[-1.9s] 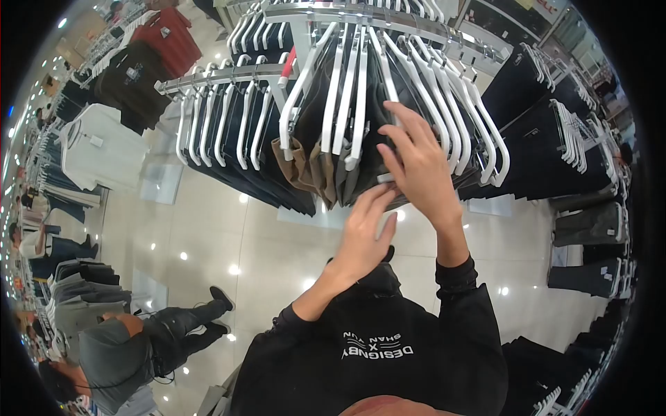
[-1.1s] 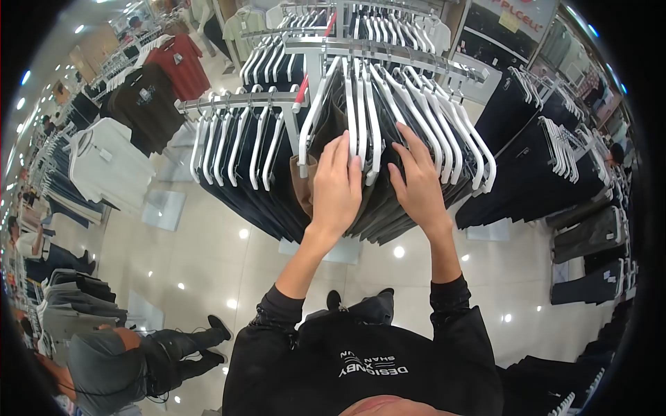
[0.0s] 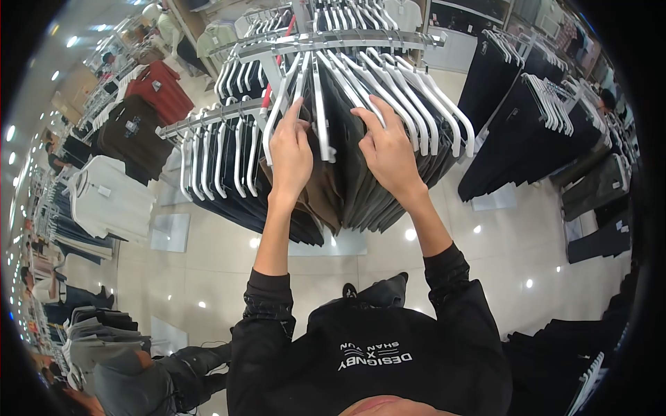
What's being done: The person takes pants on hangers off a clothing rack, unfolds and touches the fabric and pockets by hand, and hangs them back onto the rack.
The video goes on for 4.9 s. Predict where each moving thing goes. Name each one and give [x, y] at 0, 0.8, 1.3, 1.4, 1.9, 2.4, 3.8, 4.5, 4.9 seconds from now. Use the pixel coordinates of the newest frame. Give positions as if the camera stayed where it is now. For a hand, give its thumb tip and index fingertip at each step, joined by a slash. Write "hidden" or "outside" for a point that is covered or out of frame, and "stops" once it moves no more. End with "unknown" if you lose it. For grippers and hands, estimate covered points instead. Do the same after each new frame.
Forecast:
brown pants on white clip hanger: [326, 166] [339, 167] [337, 167] [335, 167] [339, 157] [336, 160] [333, 303] [447, 255] [488, 236]
left hand: [298, 125]/[301, 101] [336, 110]/[320, 110] [331, 106]/[317, 112] [330, 107]/[317, 111] [335, 80]/[317, 82] [327, 92]/[314, 92] [261, 316]/[268, 319] [405, 243]/[403, 225] [428, 235]/[428, 237]
right hand: [368, 137]/[359, 111] [360, 131]/[359, 110] [351, 101]/[356, 99] [355, 102]/[359, 100] [350, 122]/[365, 101] [357, 124]/[370, 100] [392, 274]/[388, 263] [544, 277]/[533, 278] [571, 252]/[561, 256]

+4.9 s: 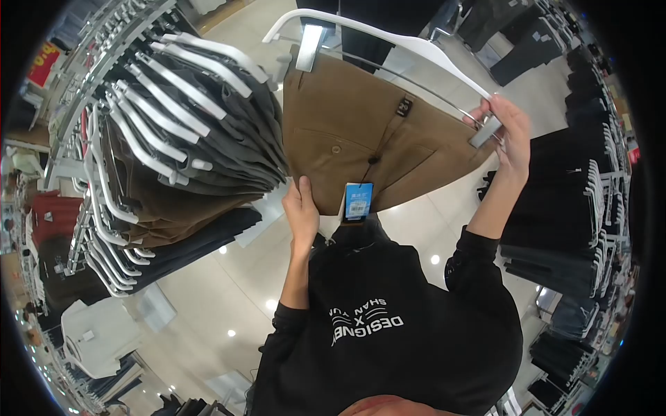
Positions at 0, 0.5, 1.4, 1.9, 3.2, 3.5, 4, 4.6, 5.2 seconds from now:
brown pants on white clip hanger: [369, 135] [417, 129] [417, 142] [418, 133] [418, 125] [433, 116] [430, 109] [431, 117] [426, 118]
left hand: [303, 178]/[308, 176] [395, 185]/[387, 171] [421, 203]/[411, 192] [420, 189]/[413, 188] [368, 172]/[360, 169] [418, 144]/[405, 131] [394, 148]/[411, 145] [388, 157]/[399, 152] [424, 167]/[421, 159]
right hand: [496, 97]/[483, 109] [488, 78]/[481, 91] [459, 79]/[455, 91] [463, 73]/[459, 84] [488, 80]/[481, 91] [495, 82]/[486, 92] [493, 81]/[484, 89] [498, 84]/[487, 93] [491, 83]/[483, 93]

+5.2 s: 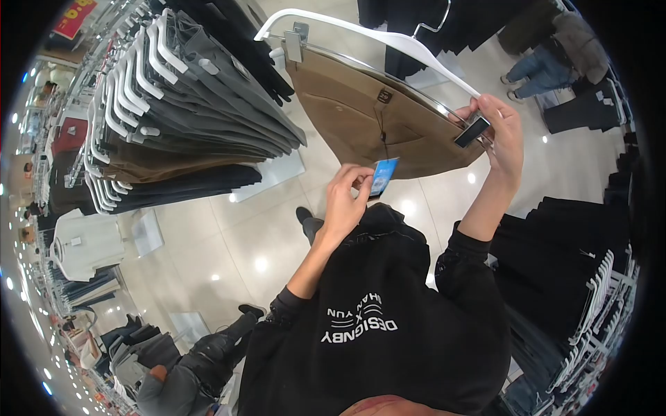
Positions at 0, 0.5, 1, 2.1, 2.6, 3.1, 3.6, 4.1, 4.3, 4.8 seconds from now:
brown pants on white clip hanger: [380, 123] [381, 119] [386, 127] [390, 117] [380, 128] [383, 133] [344, 131] [337, 121] [333, 109] [306, 99]
left hand: [370, 179]/[371, 170] [366, 147]/[359, 119] [385, 140]/[386, 106] [378, 113]/[391, 86] [360, 141]/[365, 113] [372, 122]/[359, 103] [318, 131]/[319, 126] [288, 113]/[284, 117] [272, 99]/[273, 101] [196, 82]/[206, 92]
right hand: [483, 97]/[472, 109] [481, 101]/[468, 111] [464, 108]/[450, 116] [453, 92]/[442, 89] [430, 124]/[427, 118] [431, 132]/[429, 126] [317, 198]/[331, 162] [372, 124]/[376, 105] [359, 118]/[368, 94] [366, 163]/[370, 144]

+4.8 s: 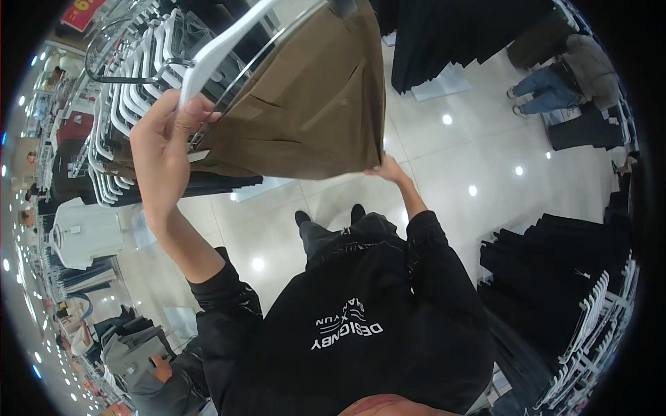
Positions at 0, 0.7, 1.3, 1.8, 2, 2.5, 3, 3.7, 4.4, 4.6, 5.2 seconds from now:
brown pants on white clip hanger: [307, 109] [362, 156] [361, 150] [328, 148] [335, 162] [337, 175] [353, 179] [348, 165] [354, 174] [360, 164] [361, 173]
left hand: [195, 97]/[206, 104] [332, 141]/[322, 147] [333, 164]/[326, 152] [295, 141]/[291, 140] [294, 149]/[285, 161] [343, 206]/[325, 180] [342, 201]/[332, 193] [339, 192]/[337, 175] [342, 188]/[341, 177] [343, 190]/[343, 183] [341, 195]/[344, 185]
right hand: [365, 173]/[370, 155] [389, 151]/[376, 151] [351, 190]/[346, 178] [357, 188]/[358, 183] [385, 179]/[386, 176] [340, 161]/[337, 153] [367, 166]/[364, 157] [349, 178]/[347, 144] [349, 176]/[342, 159] [351, 174]/[343, 160] [361, 185]/[347, 169]

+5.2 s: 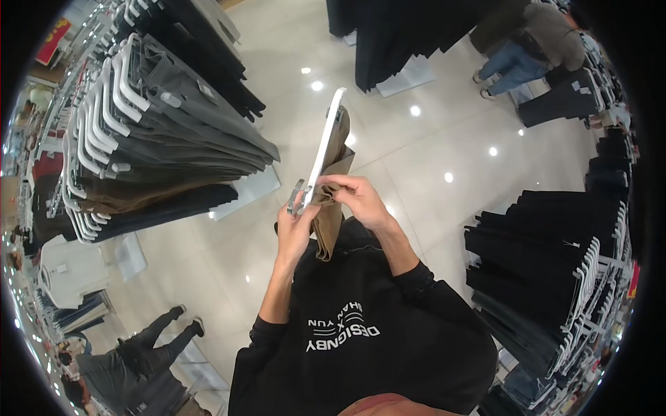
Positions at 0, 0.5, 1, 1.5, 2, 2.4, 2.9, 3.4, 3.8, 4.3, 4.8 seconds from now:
brown pants on white clip hanger: [332, 182] [323, 188] [326, 185] [306, 186] [307, 191] [313, 189] [315, 183] [304, 186] [313, 187] [314, 192] [304, 201]
left hand: [315, 207]/[316, 196] [313, 206]/[316, 202] [309, 200]/[310, 197] [285, 196]/[286, 201] [291, 209]/[292, 204] [289, 208]/[290, 205] [281, 204]/[280, 198] [280, 203]/[281, 200] [303, 209]/[301, 205] [289, 209]/[286, 203] [276, 195]/[280, 200]
right hand: [333, 194]/[317, 180] [331, 183]/[322, 171] [330, 192]/[331, 163] [359, 193]/[353, 193] [327, 208]/[322, 199] [344, 217]/[348, 181] [365, 181]/[367, 169] [340, 193]/[352, 197] [305, 226]/[318, 217] [350, 178]/[341, 180] [334, 194]/[346, 209]

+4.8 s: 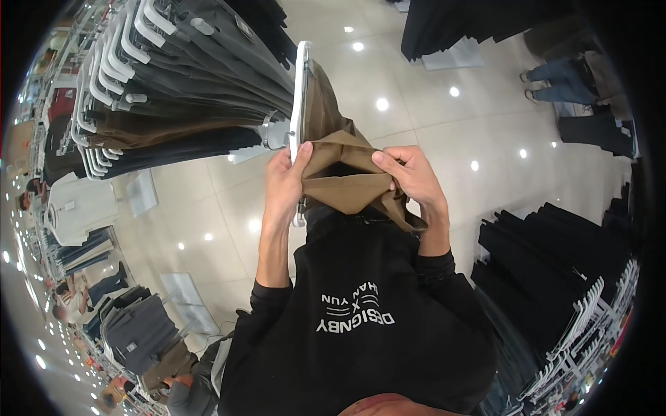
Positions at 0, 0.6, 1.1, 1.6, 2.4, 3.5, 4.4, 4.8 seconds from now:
brown pants on white clip hanger: [338, 156] [337, 154] [354, 134] [328, 131] [329, 131] [339, 116] [351, 144] [351, 147]
left hand: [308, 144]/[311, 150] [312, 152]/[309, 154] [271, 147]/[275, 150] [280, 153]/[294, 160] [292, 172]/[302, 178] [334, 139]/[344, 132] [327, 154]/[326, 130] [333, 156]/[334, 131]
right hand: [374, 154]/[383, 174] [383, 151]/[387, 166] [501, 145]/[491, 133] [386, 144]/[390, 147] [342, 155]/[336, 135] [334, 223]/[339, 166] [423, 157]/[418, 148] [422, 157]/[420, 145]

